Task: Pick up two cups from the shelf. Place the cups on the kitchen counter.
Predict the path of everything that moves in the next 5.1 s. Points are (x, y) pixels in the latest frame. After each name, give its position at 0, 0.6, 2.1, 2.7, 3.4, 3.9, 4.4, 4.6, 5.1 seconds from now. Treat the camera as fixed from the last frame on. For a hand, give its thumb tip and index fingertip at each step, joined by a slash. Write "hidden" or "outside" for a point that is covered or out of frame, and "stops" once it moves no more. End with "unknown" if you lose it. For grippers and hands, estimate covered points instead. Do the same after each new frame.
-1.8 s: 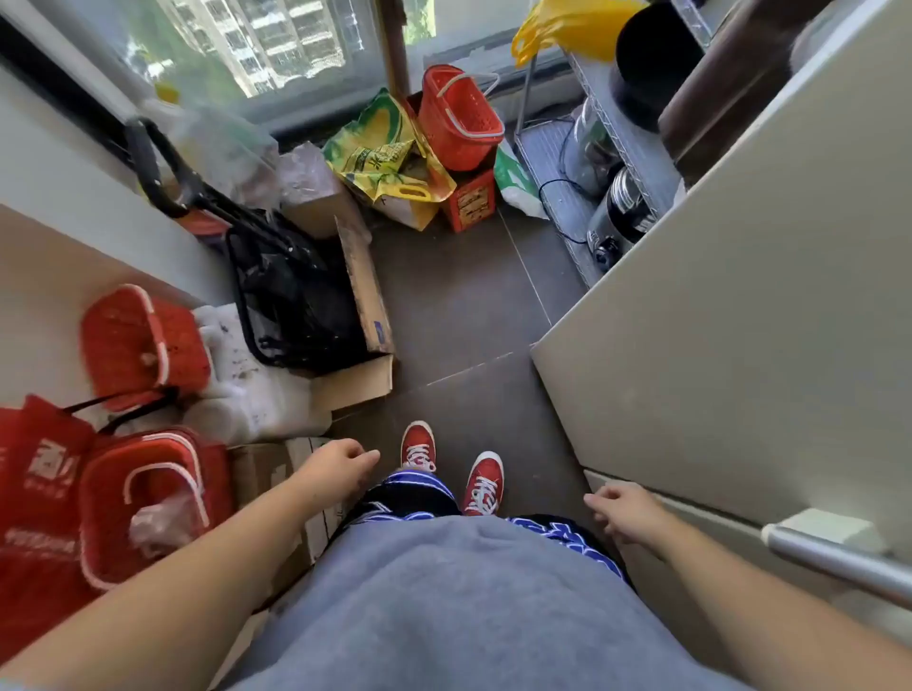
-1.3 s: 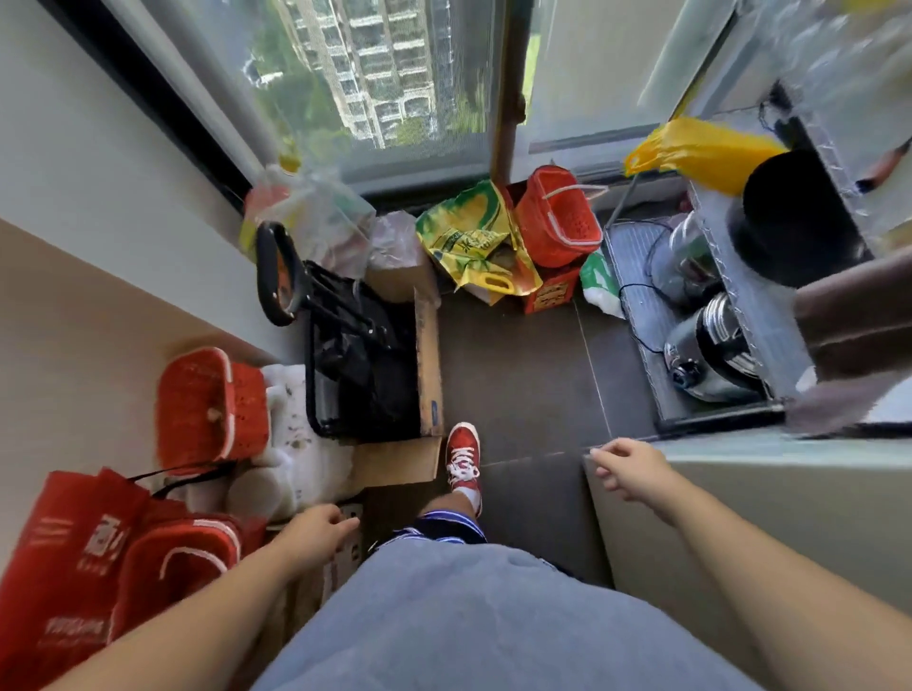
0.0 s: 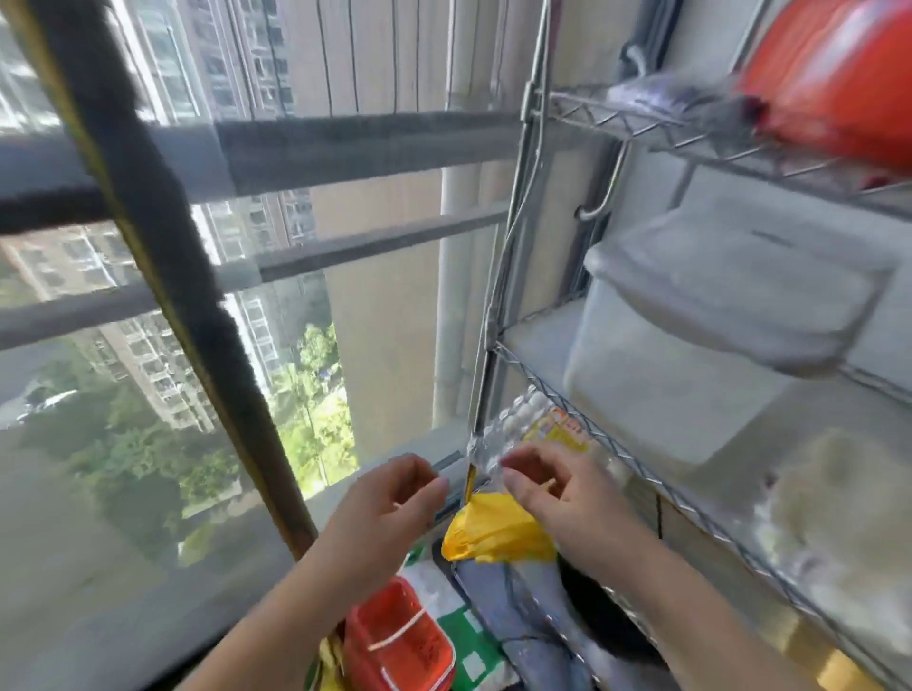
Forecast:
small white patterned mug: hidden hidden outside hidden hidden (775, 378) outside outside hidden
left hand: (446, 481)/(447, 492) outside outside unknown
right hand: (502, 478)/(499, 473) outside unknown

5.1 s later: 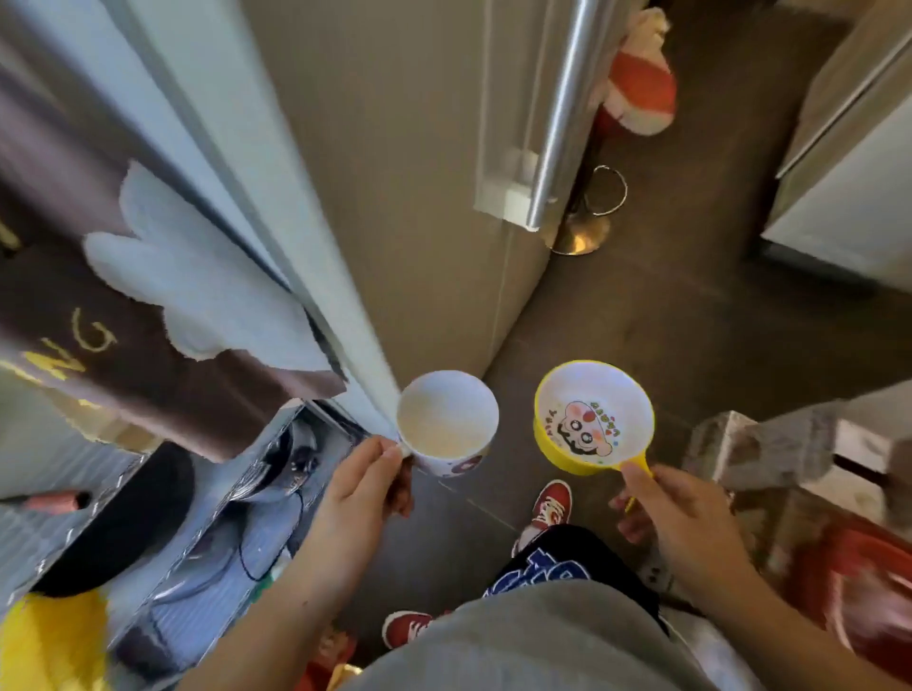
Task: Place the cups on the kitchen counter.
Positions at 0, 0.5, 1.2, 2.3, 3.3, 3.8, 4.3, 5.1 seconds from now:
small white patterned mug: (447, 422) (637, 292) (740, 183) outside outside outside outside outside
yellow cartoon mug: (593, 417) (778, 354) (898, 201) outside outside outside outside outside
left hand: (398, 451)/(404, 481) (589, 304)/(612, 321) (705, 185)/(713, 194) outside outside outside outside outside
right hand: (624, 465)/(615, 500) (795, 397)/(782, 418) outside/(883, 244) outside outside outside outside outside

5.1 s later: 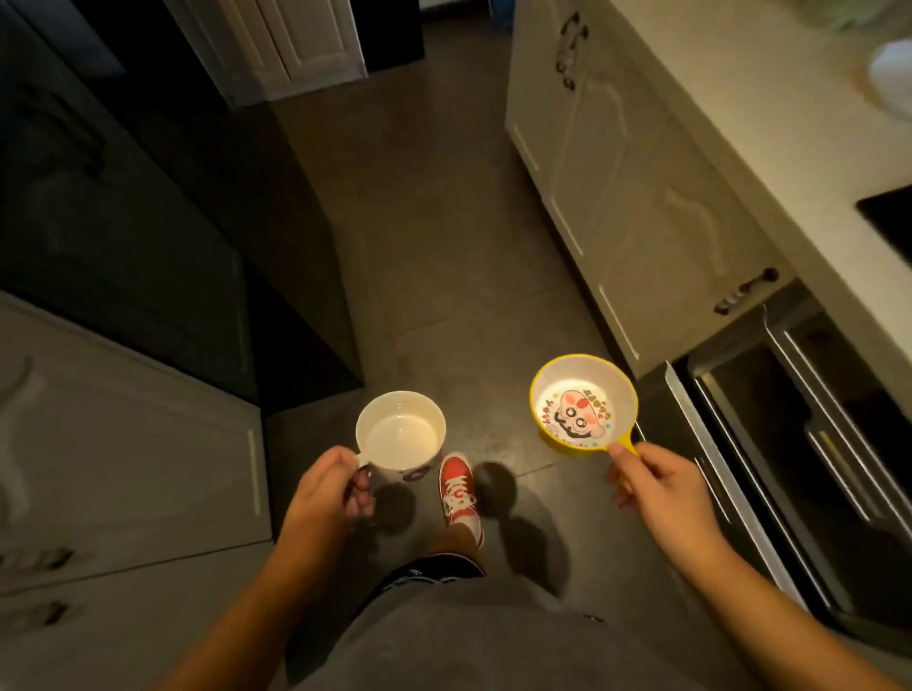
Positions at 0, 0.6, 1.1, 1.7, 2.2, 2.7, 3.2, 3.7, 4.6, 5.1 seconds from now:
small white patterned mug: (400, 436) (459, 180) (456, 72) outside outside outside outside outside outside outside
yellow cartoon mug: (583, 405) (611, 264) (576, 129) (549, 31) outside outside outside outside outside outside
left hand: (355, 456)/(371, 483) (419, 194)/(435, 207) (422, 92)/(438, 93) outside outside outside outside outside outside outside
right hand: (612, 448)/(611, 481) (631, 275)/(626, 301) (598, 125)/(597, 141) (560, 17)/(555, 31) outside outside outside outside outside outside

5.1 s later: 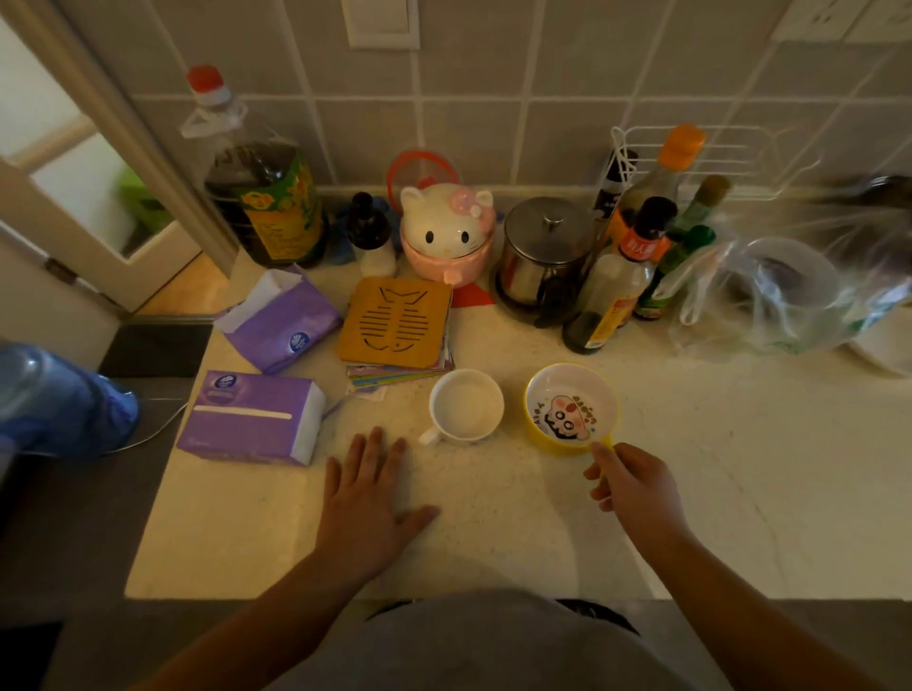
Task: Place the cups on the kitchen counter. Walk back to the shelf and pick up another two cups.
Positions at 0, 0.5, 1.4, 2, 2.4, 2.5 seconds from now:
left hand: (434, 502)/(399, 436) (434, 502)/(399, 435) (583, 674)/(574, 669) outside outside outside
right hand: (598, 444)/(587, 468) (596, 448)/(584, 470) outside outside outside outside

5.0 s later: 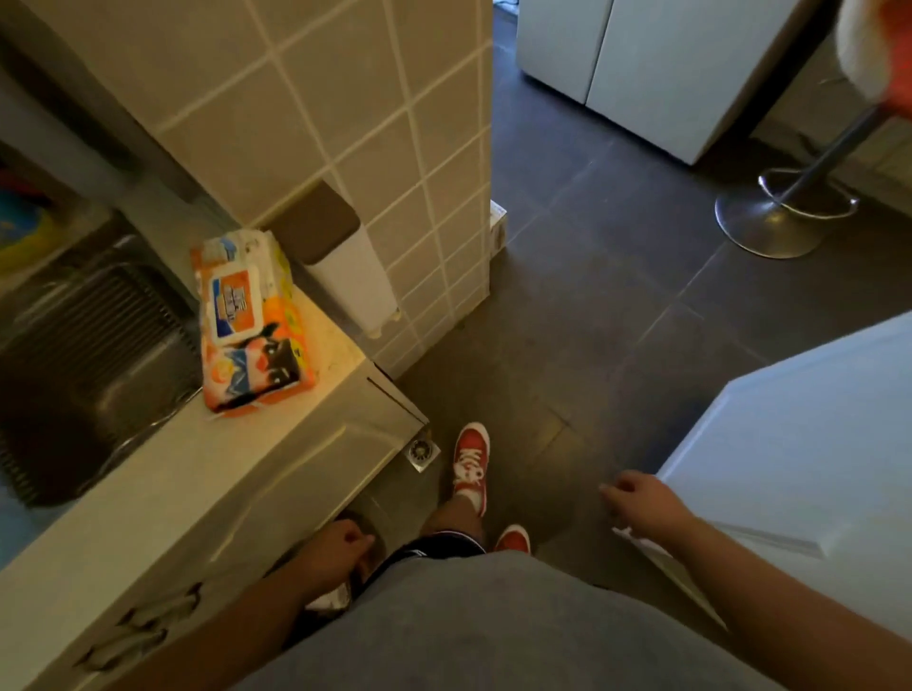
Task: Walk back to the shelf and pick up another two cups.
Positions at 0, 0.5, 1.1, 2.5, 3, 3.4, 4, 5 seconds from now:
left hand: (369, 540)/(363, 558) (507, 315)/(500, 328) (592, 201)/(588, 208) outside/(553, 1) outside outside outside outside
right hand: (599, 487)/(605, 503) (704, 403)/(706, 421) (782, 246)/(796, 253) outside outside outside outside outside

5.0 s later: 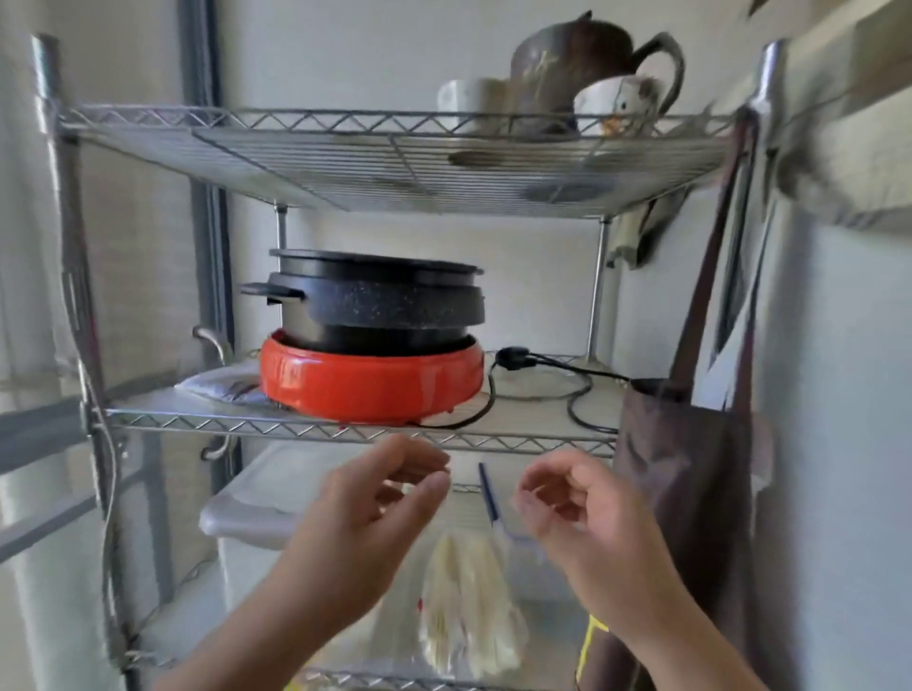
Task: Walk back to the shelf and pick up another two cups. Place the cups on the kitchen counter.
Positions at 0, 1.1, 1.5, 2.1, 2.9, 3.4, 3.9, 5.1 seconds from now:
white cup with round brown emblem: (473, 105) (486, 121) (483, 120) outside (454, 496) outside hidden hidden
white cup with cartoon cat drawings: (616, 105) (624, 106) (621, 108) (655, 5) (676, 547) outside hidden hidden
left hand: (446, 481)/(451, 469) (519, 94)/(450, 100) (522, 99)/(474, 128) outside (473, 504)/(481, 430) outside unknown
right hand: (514, 501)/(521, 486) (592, 96)/(643, 92) (583, 119)/(622, 108) (602, 8)/outside (626, 585)/(671, 469) outside unknown

